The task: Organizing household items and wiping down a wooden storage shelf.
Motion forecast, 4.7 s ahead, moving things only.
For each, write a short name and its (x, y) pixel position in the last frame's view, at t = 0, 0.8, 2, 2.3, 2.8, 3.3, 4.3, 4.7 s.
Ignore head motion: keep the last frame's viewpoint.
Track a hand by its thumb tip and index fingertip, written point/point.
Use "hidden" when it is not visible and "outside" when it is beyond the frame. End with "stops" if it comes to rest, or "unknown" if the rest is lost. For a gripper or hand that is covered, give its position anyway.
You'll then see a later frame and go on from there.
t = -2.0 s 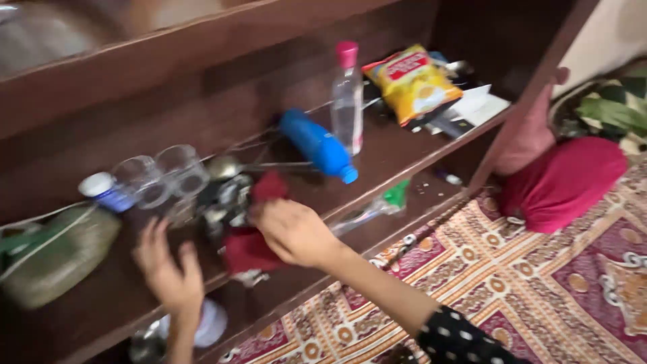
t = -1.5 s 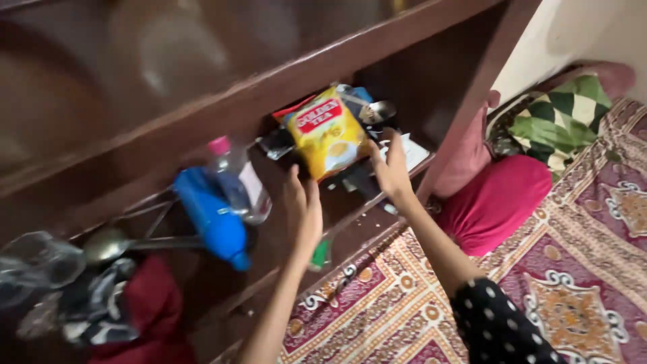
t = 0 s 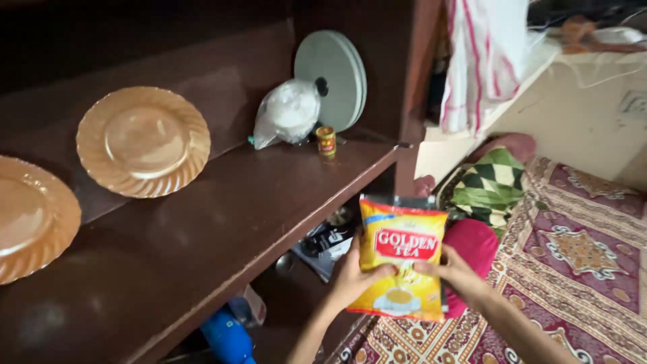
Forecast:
yellow Golden Tea packet with black pouch: (401, 259) (271, 116) (258, 114) (259, 150) stops
black shampoo box: (329, 241) (329, 241) (329, 241) (329, 241) (329, 241) (329, 241) (329, 241) (352, 258)
stack of books: (329, 255) (329, 255) (329, 255) (329, 255) (329, 255) (338, 273) (347, 295) (354, 290)
left hand: (394, 268)/(374, 227) (291, 143)/(251, 126) (289, 153)/(257, 130) (320, 210)/(307, 190) (345, 287)/(335, 270) (318, 287)/(307, 290) (326, 303)/(319, 317) (325, 302)/(315, 310)
right hand: (416, 270)/(411, 249) (297, 131)/(319, 106) (310, 114)/(338, 90) (328, 201)/(330, 187) (358, 258)/(363, 231) (358, 254)/(359, 245) (341, 265)/(332, 251) (319, 286)/(312, 272)

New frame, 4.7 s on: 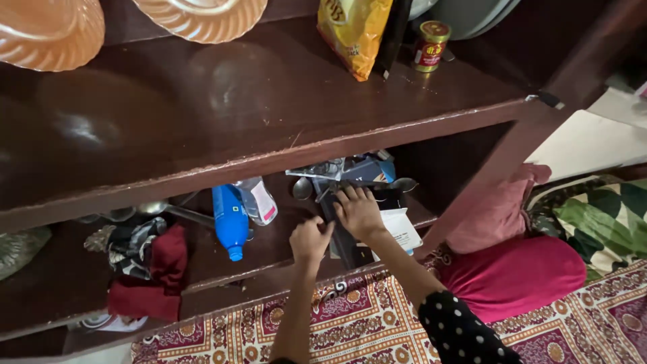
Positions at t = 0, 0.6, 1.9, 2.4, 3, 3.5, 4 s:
black shampoo box: (382, 197) (375, 223) (384, 242) (393, 228) (384, 219) (353, 223) (339, 217)
left hand: (334, 222)/(322, 224) (331, 226)/(324, 231) (325, 226)/(320, 225) (328, 222)/(321, 214) (324, 217)/(321, 212) (347, 230)/(330, 209) (332, 217)/(317, 209)
right hand: (336, 205)/(338, 189) (336, 214)/(339, 202) (336, 216)/(342, 207) (339, 223)/(344, 207) (341, 238)/(339, 225) (356, 202)/(358, 190) (391, 194)/(387, 186)

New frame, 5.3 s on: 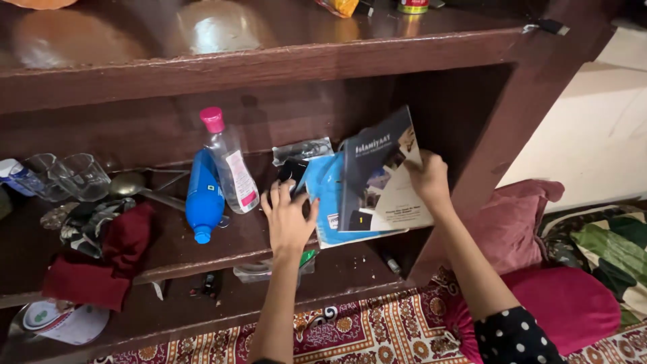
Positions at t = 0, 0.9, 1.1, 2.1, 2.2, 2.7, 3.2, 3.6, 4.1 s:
black shampoo box: (291, 176) (292, 177) (294, 175) (292, 189) stops
stack of books: (379, 180) (377, 160) (386, 146) (448, 138) (449, 139) (420, 146) (424, 136) (428, 134) (432, 136)
left hand: (316, 199)/(306, 197) (309, 199)/(303, 202) (308, 200)/(302, 201) (406, 214)/(402, 179) (426, 219)/(419, 177) (368, 206)/(350, 179) (441, 183)/(411, 156) (438, 184)/(412, 160) (428, 191)/(419, 161)
right hand: (408, 160)/(410, 157) (388, 177)/(390, 154) (395, 170)/(404, 147) (448, 168)/(454, 164) (449, 170)/(461, 155) (415, 175)/(423, 172) (415, 201)/(416, 195) (421, 198)/(420, 194) (421, 194)/(423, 193)

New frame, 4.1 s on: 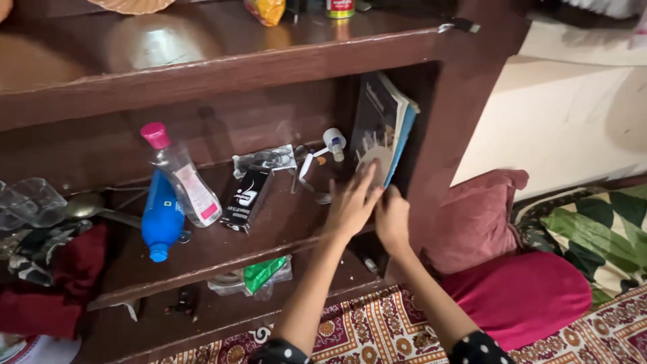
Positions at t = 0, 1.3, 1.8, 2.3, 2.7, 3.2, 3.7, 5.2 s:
black shampoo box: (247, 198) (236, 173) (240, 176) (273, 179) (274, 177) (255, 177) (268, 180) outside
small white plastic cup: (334, 139) (258, 157) (279, 156) stops
left hand: (381, 188)/(372, 161) (255, 192)/(232, 178) (256, 193)/(231, 178) (275, 198)/(246, 170) (251, 195)/(236, 178) (251, 198)/(211, 171) (257, 200)/(228, 172) (360, 20)/outside
right hand: (377, 192)/(379, 191) (270, 171)/(276, 155) (272, 198)/(276, 180) (288, 175)/(293, 166) (303, 178)/(305, 171) (283, 184)/(287, 177) (273, 203)/(284, 200) (369, 11)/(374, 4)

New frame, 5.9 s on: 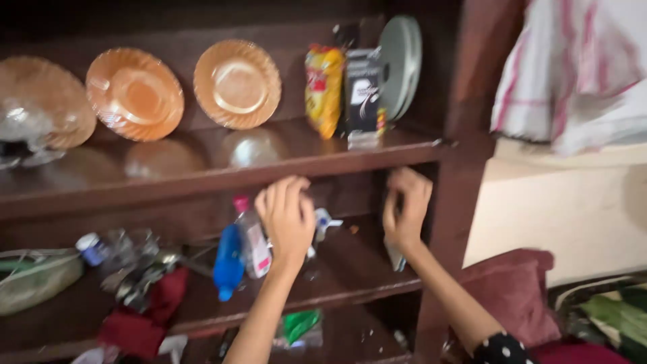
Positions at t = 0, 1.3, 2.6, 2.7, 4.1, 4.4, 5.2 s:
clear bottle with pink cap: (252, 239) (333, 222) (350, 215) stops
clear packet with black contents: (263, 235) (263, 235) (251, 233) (244, 239) (248, 266) stops
steel spoons: hidden (296, 273) hidden hidden (315, 279) (328, 280) (293, 246)
left hand: (302, 195)/(303, 182) (267, 283)/(257, 259) (246, 270)/(250, 264) (243, 269)/(252, 265) (254, 274)/(243, 262) stops
right hand: (395, 189)/(394, 181) (319, 238)/(332, 227) (269, 240)/(276, 244) (268, 252)/(270, 249) (310, 271)/(322, 264) (317, 268)/(323, 264) (296, 257)/(306, 252)

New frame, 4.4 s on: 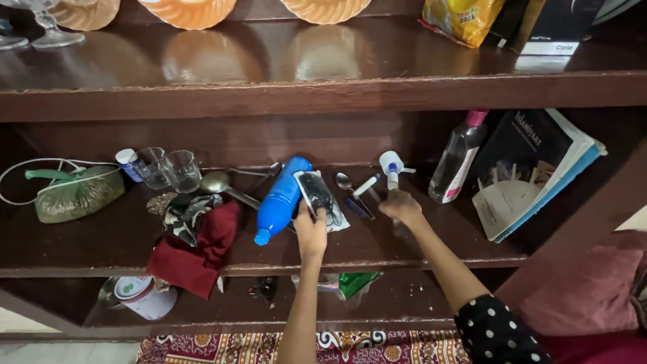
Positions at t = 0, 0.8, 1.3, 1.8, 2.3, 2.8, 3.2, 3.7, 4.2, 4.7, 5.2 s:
blue plastic bottle: (282, 199) (282, 199) (282, 199) (282, 199) (282, 199) (282, 199) (282, 199) (282, 199) (287, 179) (306, 185) (306, 185)
steel spoons: (399, 224) (368, 181) (362, 187) (374, 177) (349, 191) (347, 195) (339, 181) (335, 185) (188, 199) (202, 192) (200, 188)
left hand: (321, 207)/(311, 192) (322, 205)/(312, 191) (321, 206)/(304, 187) (332, 201)/(305, 179) (342, 207)/(335, 190) (346, 208)/(338, 194) (333, 198)/(332, 202) (334, 211)/(334, 207) (198, 206)/(211, 217) (211, 200)/(223, 207) (210, 198)/(224, 206)
right hand: (385, 207)/(390, 203) (366, 192)/(376, 188) (358, 192)/(367, 190) (373, 160)/(368, 170) (349, 186)/(340, 193) (358, 181)/(336, 186) (357, 194)/(346, 180) (336, 203)/(328, 187) (265, 230)/(262, 211) (275, 185)/(267, 167) (272, 180)/(274, 175)

